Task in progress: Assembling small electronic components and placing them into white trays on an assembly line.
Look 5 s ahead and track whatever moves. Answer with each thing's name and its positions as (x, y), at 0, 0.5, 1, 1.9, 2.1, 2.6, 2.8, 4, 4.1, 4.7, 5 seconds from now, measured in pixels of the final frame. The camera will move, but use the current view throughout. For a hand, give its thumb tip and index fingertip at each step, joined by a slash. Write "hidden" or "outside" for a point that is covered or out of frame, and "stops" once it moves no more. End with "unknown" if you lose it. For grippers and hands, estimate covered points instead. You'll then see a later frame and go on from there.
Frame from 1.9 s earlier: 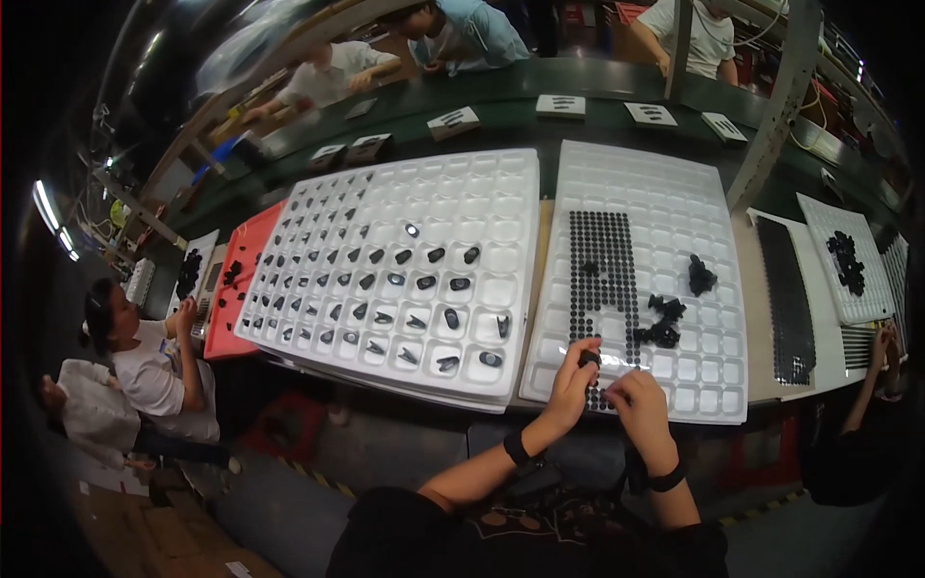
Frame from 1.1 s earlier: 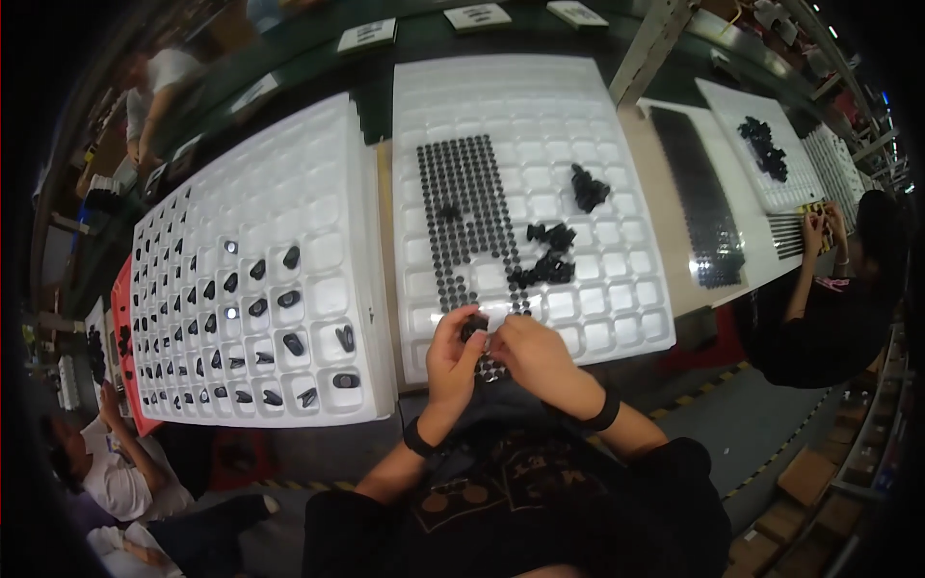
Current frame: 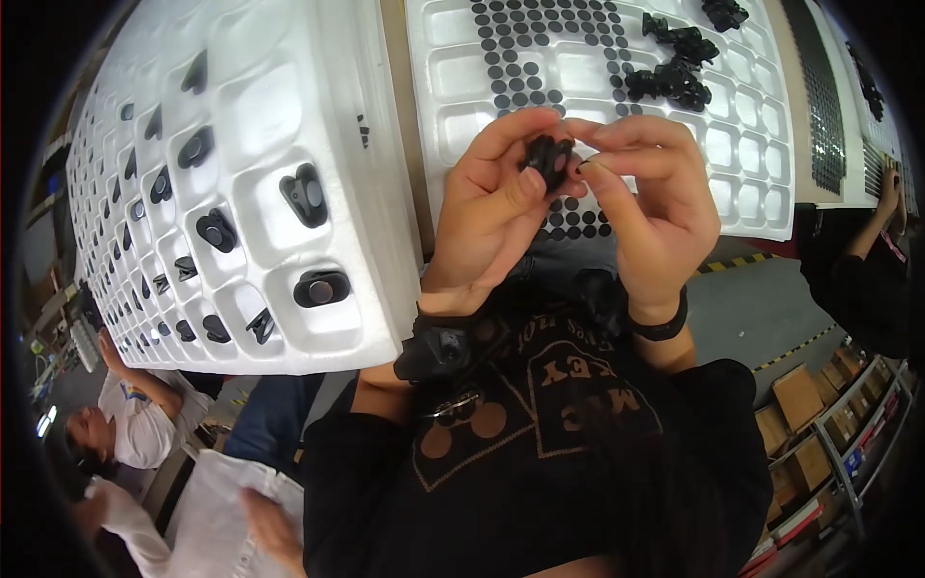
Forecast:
black plastic clip: (554, 160) (528, 165) (515, 167) hidden hidden hidden hidden hidden hidden hidden hidden
black plastic clip: hidden hidden hidden (560, 153) (571, 157) (563, 177) (564, 179) (560, 190) (564, 190) hidden hidden
left hand: (528, 172)/(545, 115) (508, 184)/(519, 128) (495, 183)/(513, 132) (530, 136)/(569, 132) (542, 144)/(578, 134) (526, 157)/(575, 156) (533, 153)/(579, 168) (542, 156)/(576, 179) (544, 159)/(575, 186) (595, 183)/(622, 179) (606, 213)/(622, 181)
right hand: (585, 169)/(600, 160) (541, 167)/(561, 158) (534, 162)/(547, 146) (636, 193)/(641, 172) (622, 205)/(625, 193) (611, 192)/(621, 187) (621, 208)/(628, 200) (568, 186)/(571, 169) (569, 189)/(572, 162) (636, 218)/(641, 192) (622, 226)/(632, 218)

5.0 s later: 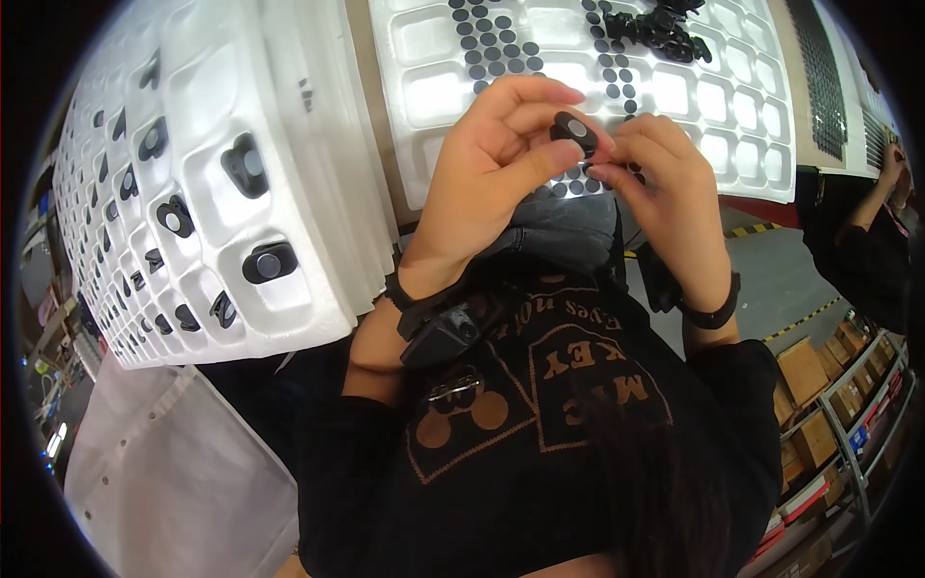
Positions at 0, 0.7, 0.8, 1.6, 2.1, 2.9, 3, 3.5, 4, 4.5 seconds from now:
black plastic clip: (575, 133) (568, 138) (559, 147) (539, 151) (568, 142) (619, 135) (620, 138) (624, 131) hidden hidden
black plastic clip: hidden hidden hidden hidden hidden hidden hidden (595, 170) (584, 132) (576, 148)
left hand: (571, 143)/(589, 105) (567, 144)/(583, 116) (548, 142)/(572, 116) (521, 144)/(547, 122) (547, 138)/(563, 111) unknown
right hand: (600, 167)/(611, 156) (596, 171)/(600, 163) (603, 163)/(607, 154) (547, 147)/(559, 125) (562, 163)/(571, 105) (619, 156)/(616, 105) (620, 160)/(618, 109) (651, 121)/(642, 81) (634, 161)/(635, 143) (623, 147)/(627, 138)

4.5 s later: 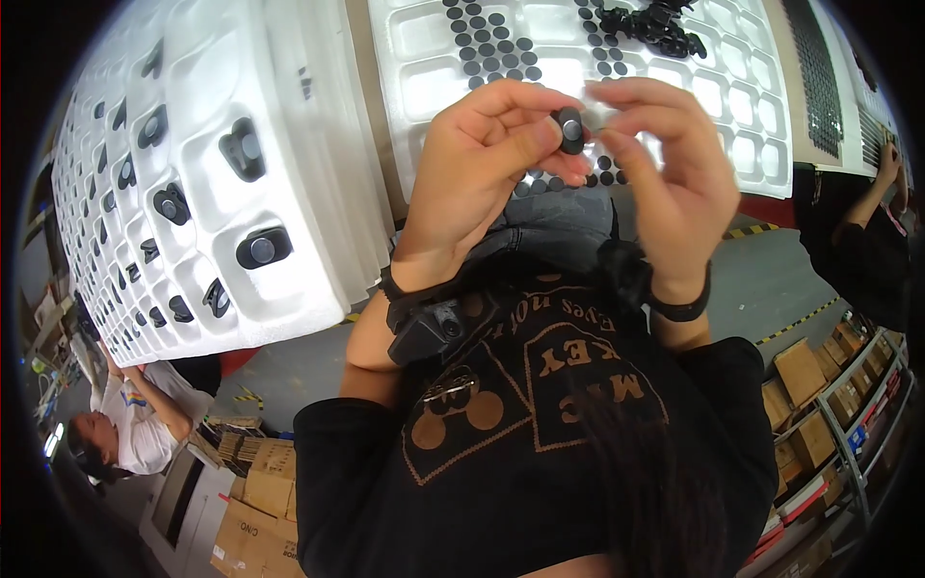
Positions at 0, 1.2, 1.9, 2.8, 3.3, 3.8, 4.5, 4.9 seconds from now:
black plastic clip: (569, 130) (693, 149) hidden hidden hidden hidden hidden hidden
black plastic clip: hidden hidden hidden hidden hidden hidden (662, 458) (580, 110)
left hand: (553, 128)/(571, 102) (706, 144)/(694, 75) unknown
right hand: (615, 130)/(618, 121) (767, 188)/(764, 135) outside (364, 575)/outside (378, 574)/(337, 568) (457, 556)/(429, 560) (640, 225)/(646, 204) (631, 164)/(633, 148)

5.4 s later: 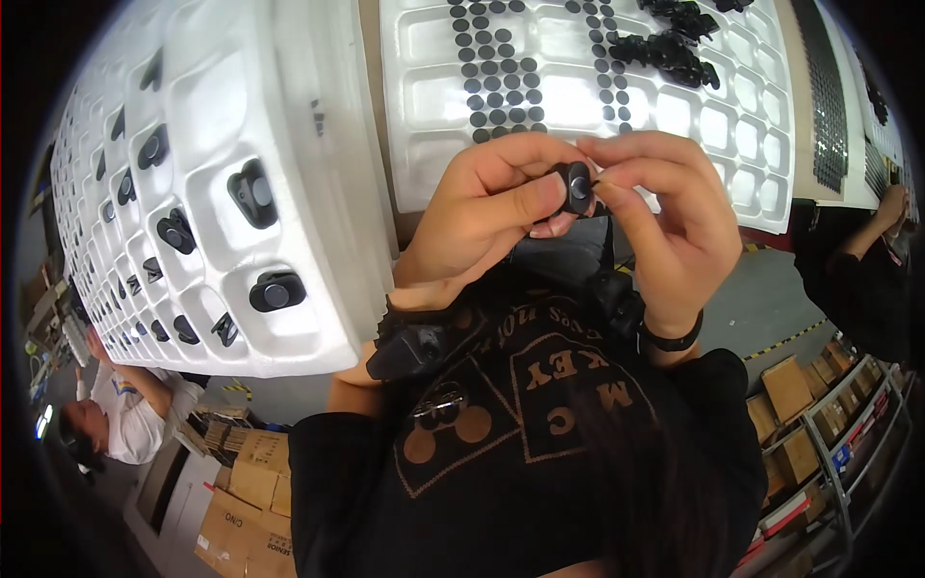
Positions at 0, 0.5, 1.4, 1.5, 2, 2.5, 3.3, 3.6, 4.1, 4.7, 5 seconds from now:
black plastic clip: hidden hidden (568, 168) (572, 168) (584, 191) (578, 189) (690, 147) stops
left hand: (556, 179)/(593, 168) (547, 182)/(577, 163) (557, 156)/(587, 151) (561, 155)/(590, 152) (571, 184)/(602, 165) (563, 182)/(586, 162) (576, 162)/(599, 152) (579, 171)/(608, 165) (565, 175)/(585, 157) (560, 181)/(578, 167) (557, 159)/(586, 154)
right hand: (605, 185)/(610, 171) (575, 190)/(586, 176) (637, 192)/(643, 171) (627, 200)/(632, 185) (620, 187)/(633, 180) (590, 197)/(602, 184) (635, 204)/(648, 185) (634, 220)/(643, 210) (600, 189)/(613, 182) (594, 178)/(609, 156) (576, 207)/(585, 152)

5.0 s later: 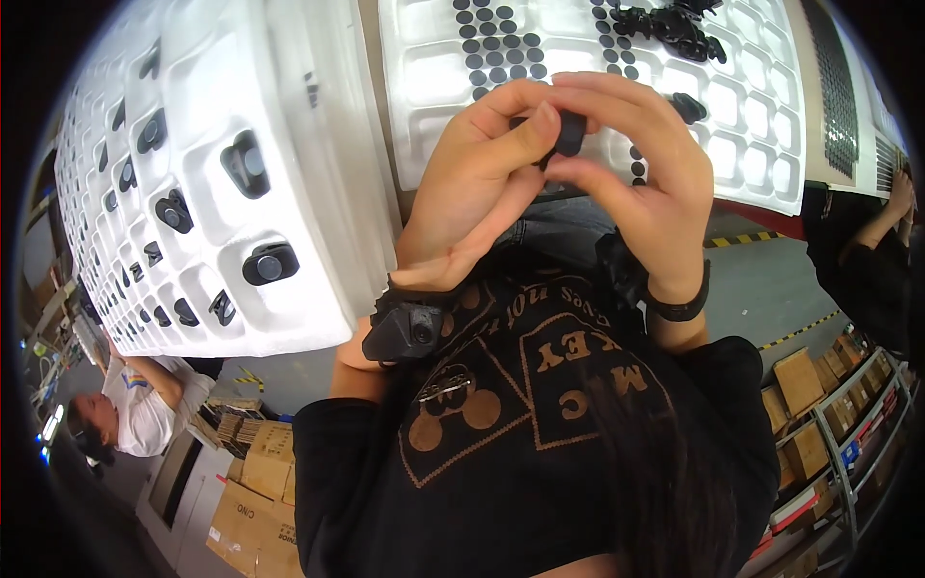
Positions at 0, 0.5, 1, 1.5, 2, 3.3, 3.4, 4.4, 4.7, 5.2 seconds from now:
black plastic clip: (569, 131) (681, 101) (681, 101) hidden hidden hidden hidden hidden hidden hidden
black plastic clip: hidden (549, 145) (575, 157) (586, 159) (556, 161) hidden hidden hidden hidden hidden
left hand: (545, 107)/(577, 104) (536, 125)/(560, 77) (578, 183)/(606, 136) (565, 147)/(600, 130) (533, 124)/(579, 142) (587, 135)/(598, 128) (586, 136)/(599, 127) (596, 167)/(617, 146) (588, 165)/(609, 146) (589, 160)/(609, 141)
right hand: (570, 160)/(573, 98) (623, 173)/(631, 142) (637, 191)/(650, 182) (625, 159)/(632, 149) (581, 157)/(591, 147) (654, 162)/(655, 135) (652, 160)/(654, 135) (673, 165)/(682, 156) (626, 173)/(630, 162) (624, 163)/(633, 140)

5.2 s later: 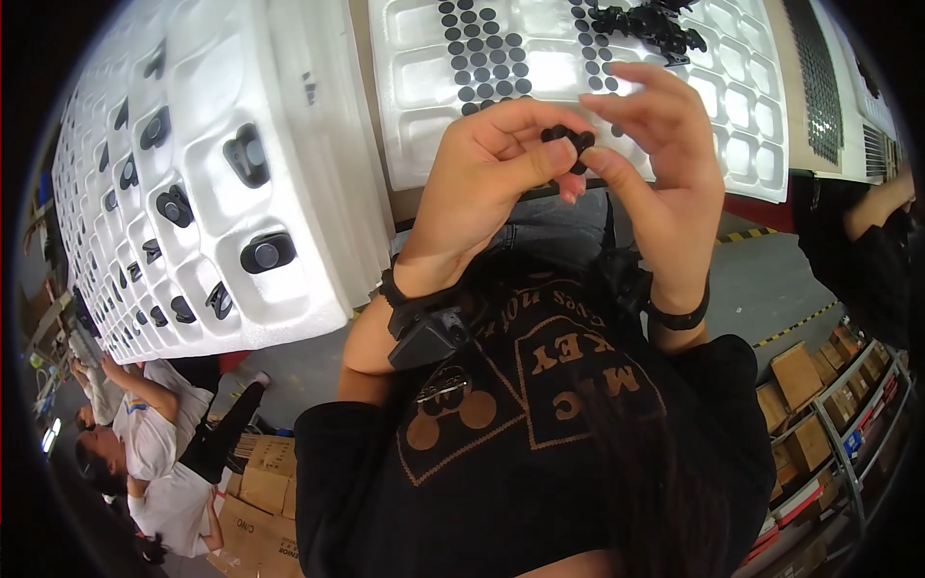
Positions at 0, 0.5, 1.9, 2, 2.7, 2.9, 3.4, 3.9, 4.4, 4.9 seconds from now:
black plastic clip: (580, 150) (566, 139) (551, 136) (550, 129) (715, 115) (762, 118) stops
black plastic clip: hidden hidden hidden hidden (579, 125) (584, 117) (593, 128) (581, 156) (585, 141) hidden
left hand: (569, 145)/(588, 129) (559, 122)/(584, 101) (532, 109)/(562, 88) (535, 103)/(564, 83) (565, 120)/(581, 100) (571, 114)/(584, 93) (582, 125)/(593, 104) (560, 146)/(579, 132) (568, 130)/(587, 122) (517, 237)/(507, 115)
right hand: (602, 146)/(608, 123) (583, 170)/(586, 105) (564, 155)/(565, 115) (564, 148)/(567, 106) (722, 77)/(755, 46) (646, 141)/(646, 103) (634, 138)/(638, 122) (610, 146)/(621, 139) (606, 130)/(616, 110) (654, 192)/(738, 66)

